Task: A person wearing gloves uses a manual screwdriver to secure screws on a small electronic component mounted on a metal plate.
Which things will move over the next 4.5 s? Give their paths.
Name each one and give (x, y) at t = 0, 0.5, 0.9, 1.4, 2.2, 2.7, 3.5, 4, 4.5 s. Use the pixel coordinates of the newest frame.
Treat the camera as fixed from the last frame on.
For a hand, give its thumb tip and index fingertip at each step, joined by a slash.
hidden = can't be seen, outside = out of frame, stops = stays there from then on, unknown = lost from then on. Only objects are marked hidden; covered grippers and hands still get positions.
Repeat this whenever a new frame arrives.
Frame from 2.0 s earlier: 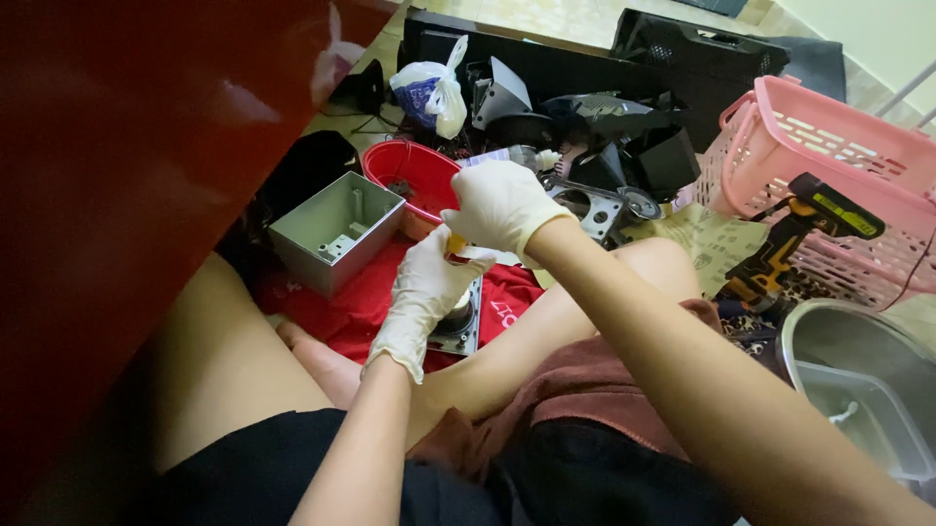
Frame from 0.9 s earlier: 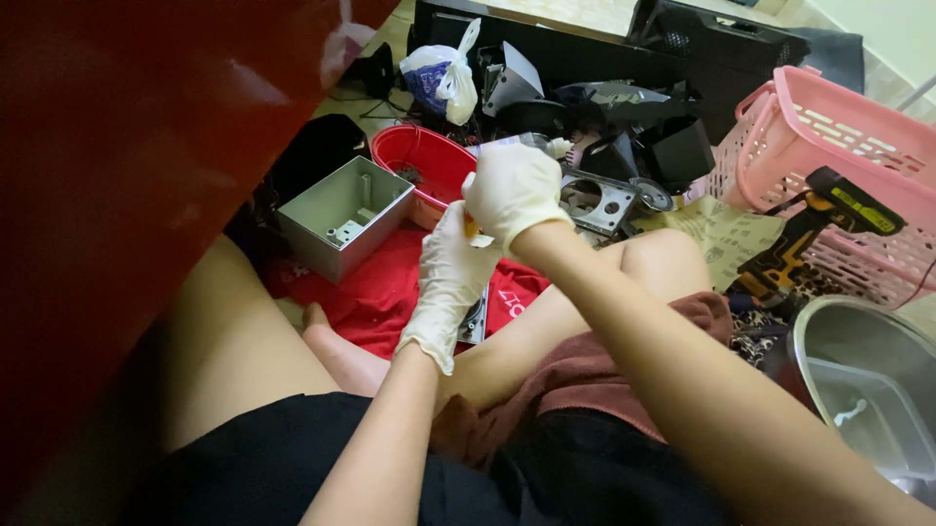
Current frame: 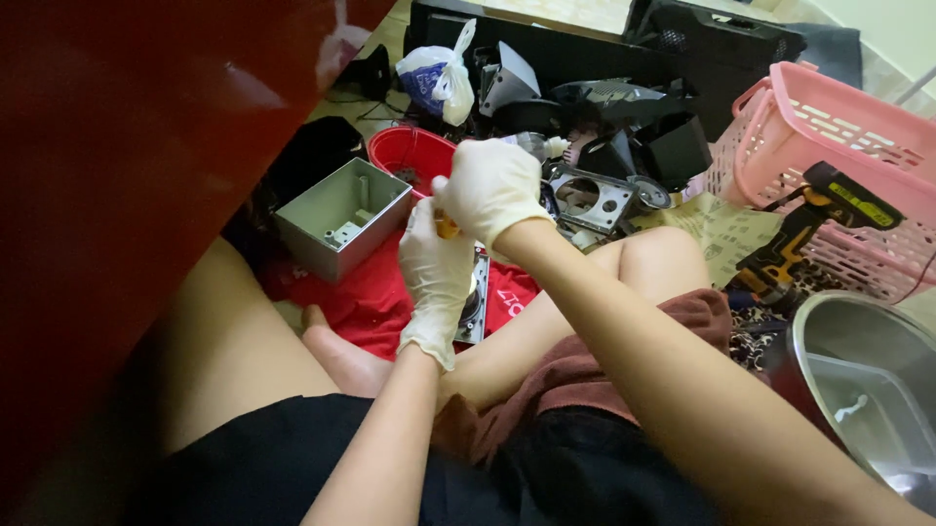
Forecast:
yellow and red screwdriver: (445, 228) (451, 230) (463, 222) (455, 217) (453, 224) (444, 227) (443, 223) (436, 234) (440, 233)
left hand: (466, 218)/(449, 206) (473, 235)/(457, 211) (504, 230)/(461, 182) (482, 228)/(456, 200) (475, 227)/(466, 215) (475, 230)/(452, 216) (463, 223)/(449, 207) (464, 235)/(443, 225) (464, 233)/(450, 225)
right hand: (437, 186)/(471, 182) (449, 210)/(469, 201) (467, 187)/(489, 184) (464, 200)/(460, 188) (448, 212)/(463, 181) (427, 206)/(450, 188) (450, 219)/(433, 202) (421, 217)/(422, 205) (419, 229)/(410, 208)

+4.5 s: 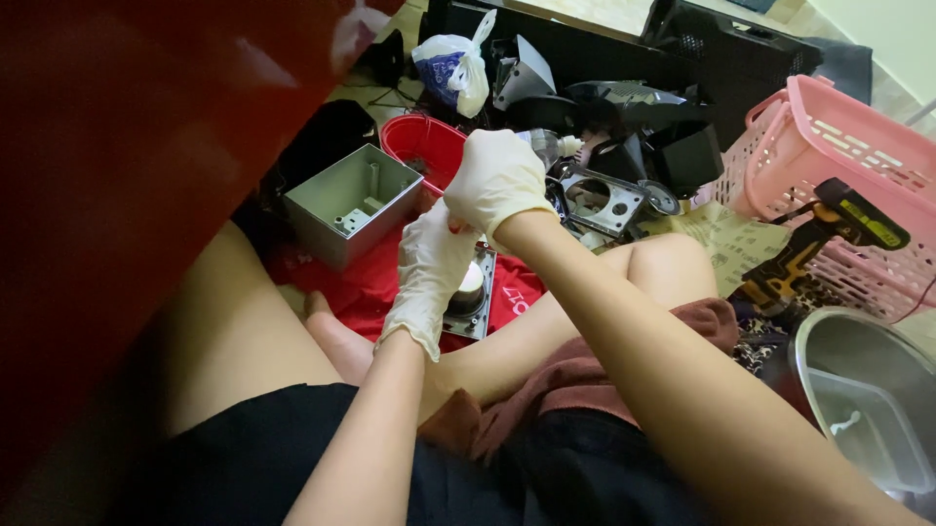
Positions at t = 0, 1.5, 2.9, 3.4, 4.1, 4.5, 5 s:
yellow and red screwdriver: (455, 225) (465, 225) (466, 215) (466, 226) (471, 215) (475, 209) (477, 209)
right hand: (436, 220)/(427, 198) (455, 199)/(467, 185) (480, 215)/(465, 204) (467, 204)/(481, 199) (444, 198)/(464, 190) (472, 221)/(479, 209) (461, 215)/(474, 200)

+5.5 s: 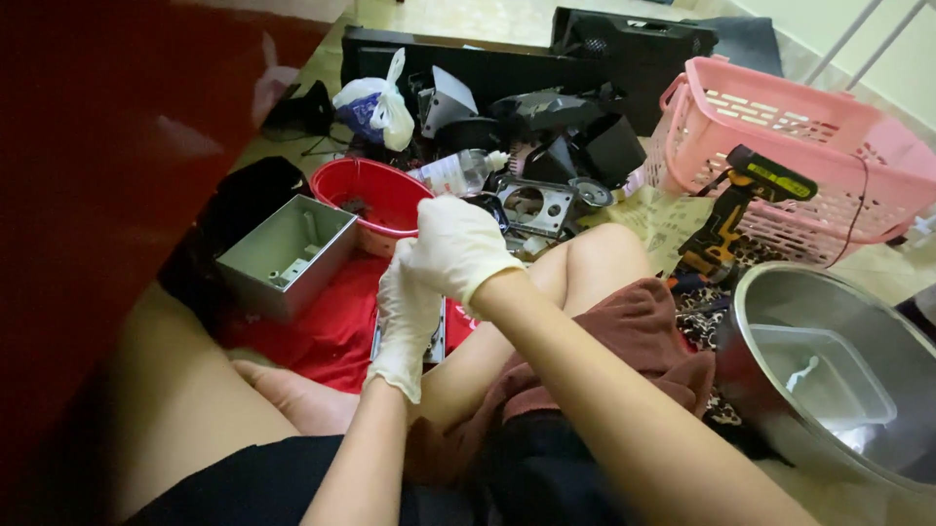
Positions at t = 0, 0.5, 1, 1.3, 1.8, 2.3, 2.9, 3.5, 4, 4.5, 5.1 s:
yellow and red screwdriver: (410, 245) (414, 244) (410, 249) (407, 253) (402, 259) (383, 260) (386, 261) (388, 267) (364, 260) (378, 249) (398, 262)
left hand: (434, 270)/(423, 247) (432, 268)/(417, 247) (445, 303)/(379, 262) (440, 305)/(369, 278) (432, 310)/(365, 280) (432, 306)/(366, 280) (433, 305)/(380, 281) (431, 304)/(379, 283) (432, 301)/(381, 286) (432, 306)/(380, 288) (429, 314)/(384, 292)
right hand: (408, 247)/(432, 232) (411, 257)/(410, 235) (393, 265)/(389, 249) (391, 263)/(395, 246) (401, 244)/(415, 226) (385, 253)/(376, 234) (370, 238)/(389, 215) (374, 259)/(377, 232) (341, 261)/(335, 242) (351, 250)/(357, 224) (387, 255)/(401, 249)

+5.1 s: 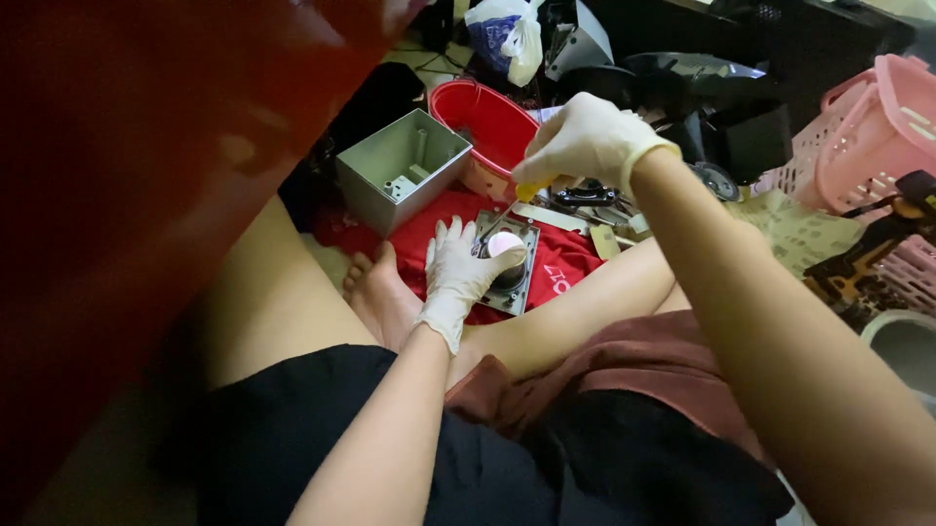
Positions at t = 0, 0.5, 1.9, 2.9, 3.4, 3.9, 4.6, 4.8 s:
yellow and red screwdriver: (526, 191) (506, 183) (509, 180) (529, 183) (522, 182) (507, 178) (501, 185) (497, 183)
right hand: (521, 181)/(530, 179) (514, 190)/(511, 167) (511, 188)/(512, 161) (528, 182)/(527, 157) (527, 188)/(524, 161) (505, 168)/(507, 150) (499, 175)/(498, 163) (489, 161)/(487, 148)

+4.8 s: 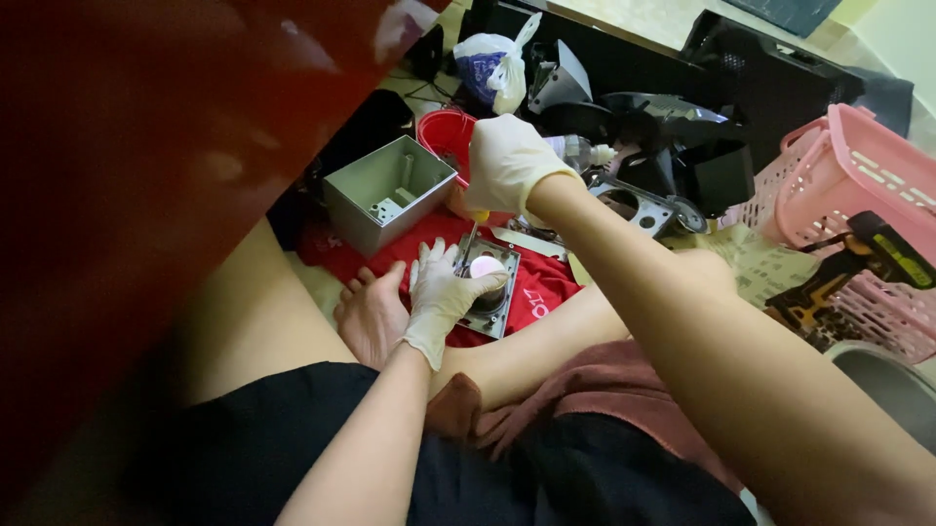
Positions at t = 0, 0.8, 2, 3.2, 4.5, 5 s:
yellow and red screwdriver: (480, 215) (503, 218) (502, 218) (503, 209) (490, 208) (482, 206)
right hand: (472, 194)/(471, 182) (508, 208)/(513, 196) (502, 199)/(518, 176) (502, 189)/(526, 170) (482, 210)/(486, 186) (432, 218)/(408, 211)

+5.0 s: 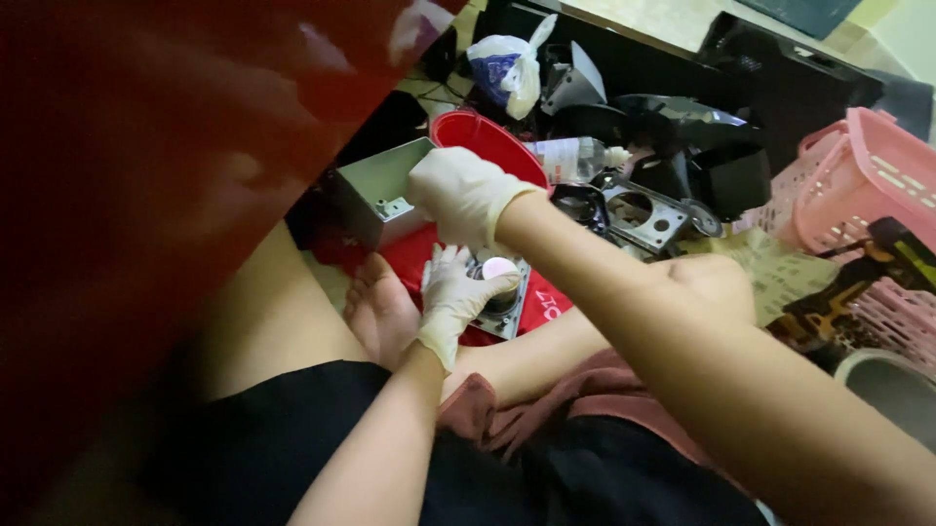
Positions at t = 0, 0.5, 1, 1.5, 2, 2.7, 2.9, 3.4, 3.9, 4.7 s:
yellow and red screwdriver: (497, 207) (489, 205) (530, 214) (522, 220) (533, 219) (518, 214) (510, 219) (509, 218) (517, 220) (507, 211)
right hand: (447, 218)/(424, 210) (492, 183)/(484, 180) (527, 200)/(543, 193) (538, 221)/(519, 205) (530, 204)/(542, 199) (521, 210)/(520, 193) (512, 212)/(515, 194) (522, 226)/(517, 194) (517, 216)/(534, 201) (518, 215)/(510, 188)

